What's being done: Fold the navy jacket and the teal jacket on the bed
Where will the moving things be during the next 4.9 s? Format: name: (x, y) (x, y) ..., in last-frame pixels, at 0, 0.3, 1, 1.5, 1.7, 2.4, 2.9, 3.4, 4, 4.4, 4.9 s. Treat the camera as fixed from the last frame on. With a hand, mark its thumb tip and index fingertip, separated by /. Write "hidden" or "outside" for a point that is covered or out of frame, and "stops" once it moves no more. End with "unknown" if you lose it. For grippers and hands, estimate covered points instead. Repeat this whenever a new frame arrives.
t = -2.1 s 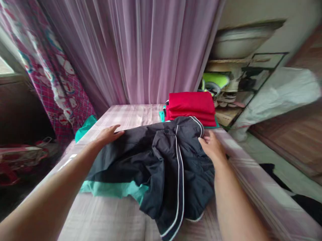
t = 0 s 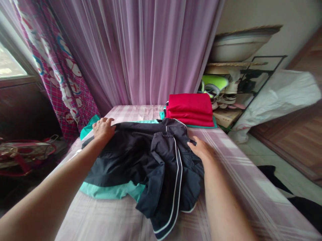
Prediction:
navy jacket with teal side panels: (148, 161) (148, 161) (147, 162) (150, 154) (149, 153) (148, 150) (148, 153) (147, 155) (149, 157) (148, 156) (151, 154)
left hand: (115, 125)/(114, 120) (130, 135)/(128, 129) (131, 147)/(132, 141) (139, 142)/(139, 136) (139, 143)/(138, 137) (169, 178)/(166, 160) (162, 170)/(164, 169) (170, 192)/(169, 193) (170, 194)/(172, 191) (170, 202)/(173, 194) (163, 202)/(172, 190)
right hand: (189, 142)/(193, 137) (193, 137)/(193, 135) (198, 147)/(200, 142) (203, 136)/(206, 131) (198, 138)/(198, 140) (201, 132)/(200, 137) (208, 168)/(204, 157) (208, 169)/(216, 159) (250, 189)/(253, 173) (206, 172)/(208, 176) (208, 164)/(213, 164)

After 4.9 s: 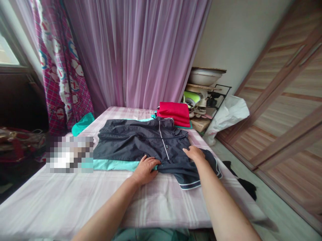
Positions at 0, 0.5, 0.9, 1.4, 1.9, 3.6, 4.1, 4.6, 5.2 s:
navy jacket with teal side panels: (146, 142) (148, 141) (147, 142) (147, 142) (147, 145) (151, 147) (152, 147) (153, 149) (151, 147)
left hand: (155, 171)/(161, 164) (128, 165)/(137, 159) (117, 169)/(127, 164) (117, 169)/(122, 164) (110, 142)/(110, 142) (108, 140)/(104, 136) (110, 138)/(104, 142) unknown
right hand: (185, 148)/(188, 150) (179, 148)/(180, 142) (171, 155)/(171, 148) (171, 149)/(173, 149) (169, 141)/(168, 142) (186, 138)/(193, 139) unknown

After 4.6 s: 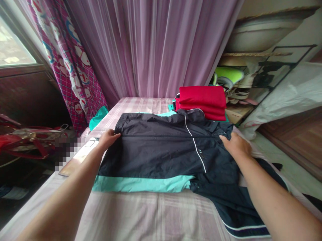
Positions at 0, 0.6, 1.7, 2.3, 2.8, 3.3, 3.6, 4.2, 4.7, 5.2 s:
navy jacket with teal side panels: (171, 147) (168, 149) (162, 157) (163, 153) (164, 151) (166, 152) (166, 153) (165, 152) (160, 145) (166, 147)
right hand: (219, 135)/(227, 137) (216, 133)/(225, 129) (181, 143)/(183, 148) (177, 99)/(176, 98) (174, 92)/(174, 92) (160, 107)/(159, 102) (160, 120)/(160, 117) (150, 115)/(152, 114) (146, 123)/(146, 117) (190, 134)/(190, 128)

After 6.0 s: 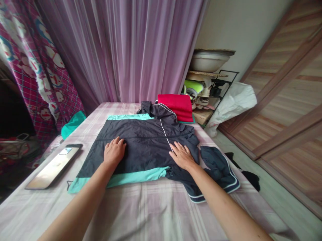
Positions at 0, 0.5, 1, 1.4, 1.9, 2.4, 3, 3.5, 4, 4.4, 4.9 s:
left hand: (125, 144)/(124, 141) (124, 162)/(119, 153) (153, 169)/(154, 158) (152, 169)/(152, 158) (157, 169)/(152, 158) (165, 174)/(153, 157) (166, 174)/(153, 158) (165, 174)/(153, 158) (128, 166)/(124, 164) (158, 157)/(153, 148) (123, 156)/(120, 148)
right hand: (169, 152)/(169, 145) (177, 151)/(177, 146) (177, 151)/(176, 147) (176, 157)/(174, 157) (175, 187)/(174, 189) (176, 191)/(180, 195) (163, 139)/(161, 138) (166, 158)/(166, 150) stops

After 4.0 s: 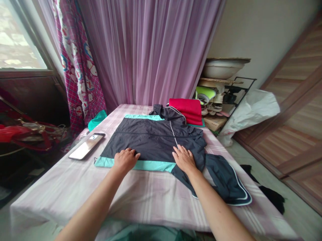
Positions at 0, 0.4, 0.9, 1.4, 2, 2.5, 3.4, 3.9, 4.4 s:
left hand: (140, 154)/(136, 153) (165, 151)/(161, 144) (136, 147)/(134, 140) (125, 146)/(122, 142) (120, 148)/(118, 144) (122, 150)/(120, 145) (123, 147)/(123, 148) (163, 145)/(159, 139) (133, 143)/(131, 137)
right hand: (174, 153)/(173, 148) (174, 153)/(174, 148) (174, 154)/(174, 148) (181, 151)/(182, 147) (192, 142)/(196, 140) (199, 143)/(201, 144) (182, 146)/(184, 141) (181, 146)/(183, 141) unknown

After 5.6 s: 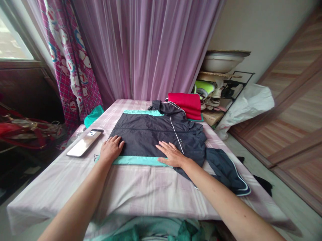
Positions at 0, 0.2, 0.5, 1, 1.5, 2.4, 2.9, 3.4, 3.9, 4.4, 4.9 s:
left hand: (123, 142)/(122, 138) (123, 142)/(122, 138) (123, 142)/(121, 138) (123, 142)/(122, 138) (123, 142)/(122, 138) (124, 148)/(121, 141) (124, 148)/(120, 141) (124, 148)/(120, 141) (156, 140)/(153, 133) (135, 139)/(132, 133) (122, 144)/(119, 138)
right hand: (157, 158)/(156, 145) (167, 157)/(166, 155) (178, 168)/(174, 167) (169, 147)/(167, 149) (152, 160)/(150, 150) (153, 158)/(151, 148) (153, 145)/(153, 138) (185, 141)/(186, 136) stops

